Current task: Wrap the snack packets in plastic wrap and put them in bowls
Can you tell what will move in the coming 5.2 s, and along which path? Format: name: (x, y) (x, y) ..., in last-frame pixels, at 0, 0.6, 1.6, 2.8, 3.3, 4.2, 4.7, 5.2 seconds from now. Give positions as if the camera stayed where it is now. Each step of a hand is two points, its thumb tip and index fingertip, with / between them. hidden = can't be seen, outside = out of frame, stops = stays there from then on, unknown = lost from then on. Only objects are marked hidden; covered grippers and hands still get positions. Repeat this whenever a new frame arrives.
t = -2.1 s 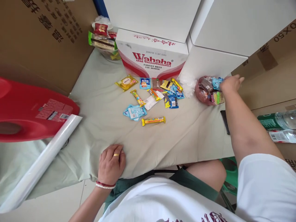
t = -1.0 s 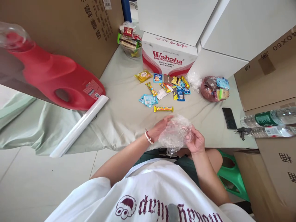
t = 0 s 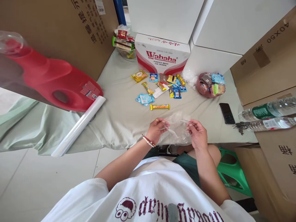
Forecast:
clear plastic wrap sheet: (177, 131) (166, 123) (160, 124) (164, 127) (163, 128) (161, 128) (161, 130) (159, 131)
blue cracker packet: (181, 86) (181, 86) (181, 86) (181, 86) (178, 86) (145, 101) (144, 96) (140, 101)
light blue snack packet: (146, 99) (146, 99) (146, 99) (146, 99) (146, 99) (146, 99) (141, 100) (139, 102)
left hand: (167, 120)/(164, 122) (145, 121)/(151, 119) (140, 109)/(139, 106) (149, 124)/(149, 114) stops
right hand: (189, 123)/(189, 121) (180, 114)/(179, 113) (159, 141)/(150, 139) (160, 154)/(152, 149) (179, 86)/(185, 87) (149, 100)/(145, 98) (144, 98)/(147, 94) (146, 102)/(144, 96)

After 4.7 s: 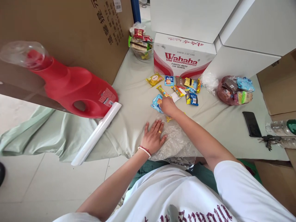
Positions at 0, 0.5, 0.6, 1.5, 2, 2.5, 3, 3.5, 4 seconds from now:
clear plastic wrap sheet: (178, 141) (176, 142) (178, 141) (182, 145) (177, 143) (177, 140) (172, 130) (172, 133) (177, 132)
blue cracker packet: (159, 101) (155, 106) (167, 102) (175, 136) (177, 135) (177, 134) (177, 134) (175, 131) (177, 131)
light blue snack packet: (156, 105) (154, 108) (165, 103) (171, 136) (172, 136) (173, 135) (173, 135) hidden hidden
long yellow snack bar: (169, 118) (169, 118) (169, 118) (169, 118) (169, 118) (169, 118) (176, 118) stops
left hand: (166, 135)/(164, 123) (165, 135)/(164, 123) (165, 135)/(165, 123) (166, 136)/(164, 123) (153, 139)/(161, 131) (160, 148)/(161, 141) (158, 126)/(150, 116) (157, 125)/(156, 122) (181, 139)/(181, 131)
right hand: (160, 104)/(163, 99) (162, 108)/(160, 102) (174, 107)/(173, 98) (179, 136)/(172, 129) (183, 148)/(178, 138) (194, 144)/(188, 142) (182, 118)/(182, 108) (179, 141)/(169, 138) (188, 142)/(182, 139)

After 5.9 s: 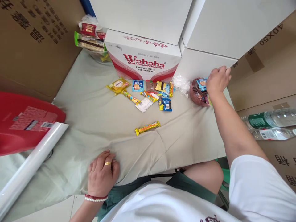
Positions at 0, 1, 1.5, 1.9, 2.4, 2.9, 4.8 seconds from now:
blue cracker packet: (203, 84) (228, 87) (228, 87) hidden hidden hidden hidden
red bowl of wrapped snacks: (200, 94) (225, 95) (225, 82) (223, 77) stops
clear plastic bowl: (96, 51) (96, 51) (96, 51) (96, 51) (96, 51) (98, 51) (202, 143)
right hand: (211, 75)/(211, 75) (222, 102)/(224, 101) (221, 88)/(225, 85) (217, 89)/(218, 86) (191, 139)/(191, 127) (191, 139)/(192, 128) (217, 151)/(212, 146)

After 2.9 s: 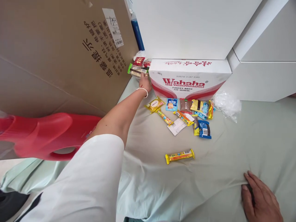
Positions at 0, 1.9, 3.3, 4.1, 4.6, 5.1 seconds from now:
clear plastic bowl: (142, 75) outside hidden (269, 131) stops
white paper cup: hidden (156, 67) (143, 62) (138, 80) (212, 201) (213, 217)
crumpled wad of plastic wrap: hidden (156, 62) (141, 56) (137, 77) outside (269, 190)
left hand: (154, 78)/(152, 77) (233, 206)/(234, 193) (144, 69)/(142, 68) (138, 87)/(139, 87) (185, 201)/(194, 203) (185, 205)/(194, 198)
right hand: (243, 189)/(246, 172) outside unknown

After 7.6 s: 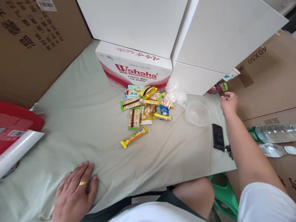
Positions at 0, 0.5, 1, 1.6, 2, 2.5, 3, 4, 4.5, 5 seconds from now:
clear plastic wrap sheet: hidden hidden (173, 95) (165, 169) (150, 175) (144, 176) (144, 188) (141, 171) (151, 161) (147, 161)
green-edged cracker packet: (135, 118) (135, 118) (135, 118) (135, 118) (135, 118) (135, 118) (135, 118) (135, 118) (135, 118) (145, 125)
left hand: (97, 177)/(95, 161) (96, 177)/(95, 164) (93, 179)/(94, 168) (114, 191)/(118, 173) (143, 182)/(141, 169) (104, 174)/(105, 172) (132, 181)/(132, 179) (126, 175)/(131, 167) (133, 169)/(133, 151) (132, 173)/(130, 154)
right hand: (224, 97)/(226, 93) (196, 122)/(196, 122) (176, 96)/(176, 96) (171, 177)/(174, 173) (170, 177)/(169, 169) (164, 176)/(164, 170) (167, 187)/(163, 192) (154, 163)/(155, 158) (161, 133)/(160, 132) (152, 130)/(151, 127)

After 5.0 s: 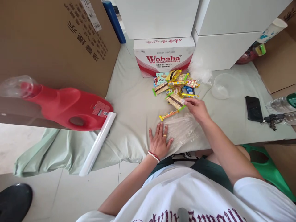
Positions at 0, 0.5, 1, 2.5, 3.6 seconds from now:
clear plastic wrap sheet: (181, 130) (176, 131) (176, 132) (176, 133) (172, 136)
green-edged cracker packet: (176, 101) (190, 138) (182, 134) (175, 130) (175, 130)
green-edged cracker packet: (161, 89) (161, 89) (161, 89) (155, 90) (176, 128)
left hand: (171, 138)/(167, 126) (163, 135)/(161, 125) (163, 136)/(161, 126) (160, 132)/(153, 120) (157, 143)/(160, 134)
right hand: (183, 103)/(181, 102) (196, 133)/(194, 133) (191, 128)/(187, 129) (158, 90)/(156, 85) (182, 135)/(179, 126)

